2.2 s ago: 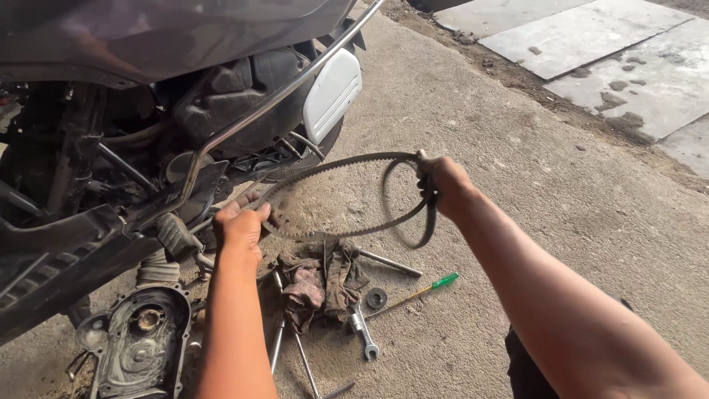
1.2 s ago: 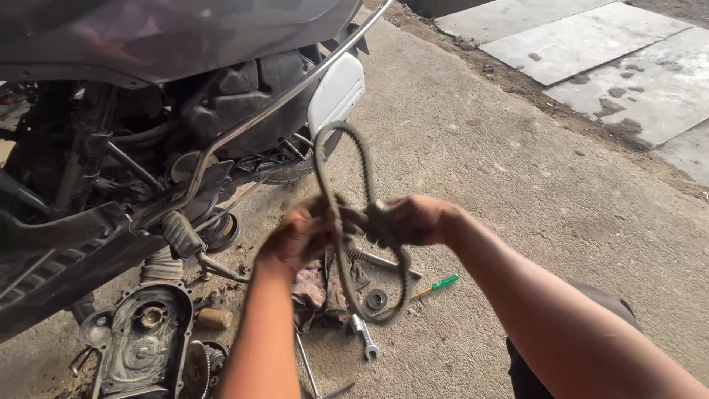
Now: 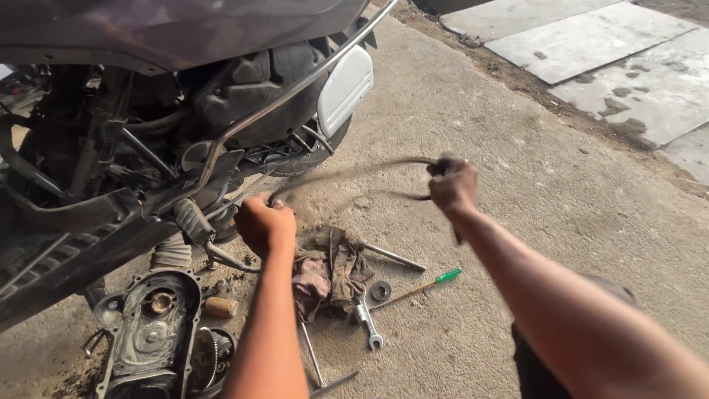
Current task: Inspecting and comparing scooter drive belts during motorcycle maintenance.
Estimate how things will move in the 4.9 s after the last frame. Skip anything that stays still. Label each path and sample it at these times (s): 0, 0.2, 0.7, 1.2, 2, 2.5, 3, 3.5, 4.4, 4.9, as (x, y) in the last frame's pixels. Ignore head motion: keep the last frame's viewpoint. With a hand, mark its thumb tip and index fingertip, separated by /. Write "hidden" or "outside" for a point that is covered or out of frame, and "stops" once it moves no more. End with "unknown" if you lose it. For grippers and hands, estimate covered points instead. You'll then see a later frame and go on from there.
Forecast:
worn grey toothed drive belt: (349, 188) (360, 209) (253, 272) (340, 212) (320, 269) (322, 250) (358, 233) (365, 228) (359, 235) (360, 233)
black toothed drive belt: (427, 205) (482, 191) (367, 198) (397, 225) (377, 212) (385, 191) (375, 230) (380, 232) (374, 239) (373, 237)
left hand: (289, 204)/(285, 202) (292, 208)/(289, 208) (287, 212)/(293, 216) (351, 207)/(368, 196) (321, 210)/(298, 228) (290, 198)/(303, 216) (354, 209)/(351, 202) (356, 207)/(356, 197) (355, 216)/(355, 205) (355, 219)/(358, 207)
right hand: (427, 175)/(425, 173) (420, 181)/(430, 178) (429, 141)/(421, 148) (390, 201)/(372, 188) (419, 170)/(424, 172) (396, 152)/(386, 159) (375, 203)/(367, 200) (374, 203)/(367, 201) (375, 217)/(367, 212) (375, 220)/(370, 213)

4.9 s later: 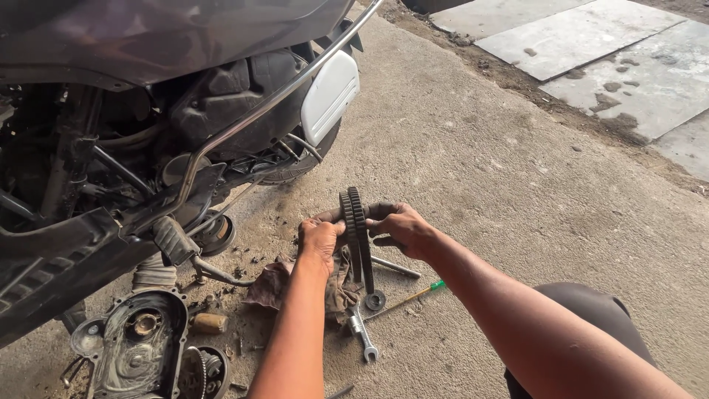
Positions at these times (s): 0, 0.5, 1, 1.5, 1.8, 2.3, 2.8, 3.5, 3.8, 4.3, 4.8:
worn grey toothed drive belt: (351, 236) (351, 238) (352, 241) (352, 243) (352, 244) (349, 242) (351, 238) (350, 241) (350, 238) (338, 234) (348, 262)
black toothed drive belt: (363, 239) (363, 241) (364, 244) (365, 246) (365, 247) (365, 248) (366, 242) (364, 244) (363, 243) (351, 243) (364, 261)
left hand: (345, 223)/(348, 210) (345, 224)/(346, 211) (345, 226)/(346, 211) (347, 229)/(348, 215) (348, 230)/(348, 216) (346, 223)/(343, 212) (347, 223)/(345, 214) (347, 224)/(345, 214) (347, 224)/(344, 214) (335, 220)/(336, 213) (344, 237)/(339, 226)

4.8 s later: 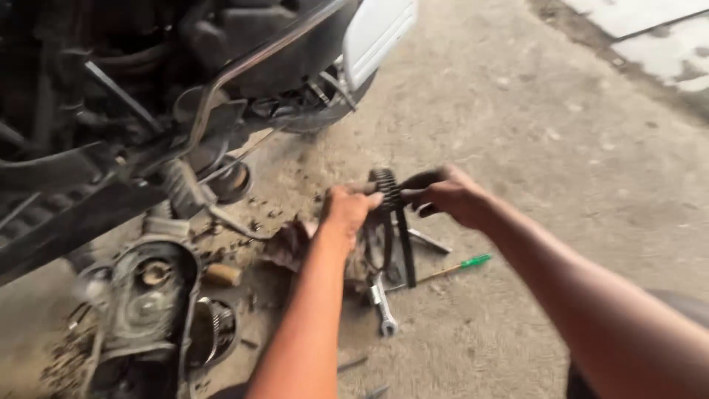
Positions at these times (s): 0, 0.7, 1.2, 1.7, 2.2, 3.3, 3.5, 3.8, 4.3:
worn grey toothed drive belt: (382, 225) (392, 196) (393, 186) (393, 186) (393, 188) (394, 202) (396, 200) stops
black toothed drive belt: (401, 226) (407, 201) (412, 193) (412, 195) (411, 194) (417, 203) stops
left hand: (382, 198)/(377, 186) (390, 176)/(392, 167) (390, 161)/(392, 151) (388, 165)/(392, 155) (389, 166)/(390, 157) (392, 162)/(390, 155) (391, 163)/(390, 155) (390, 166)/(391, 155) (392, 167)/(394, 159)
right hand: (406, 193)/(401, 190) (412, 175)/(406, 171) (415, 159)/(409, 157) stops

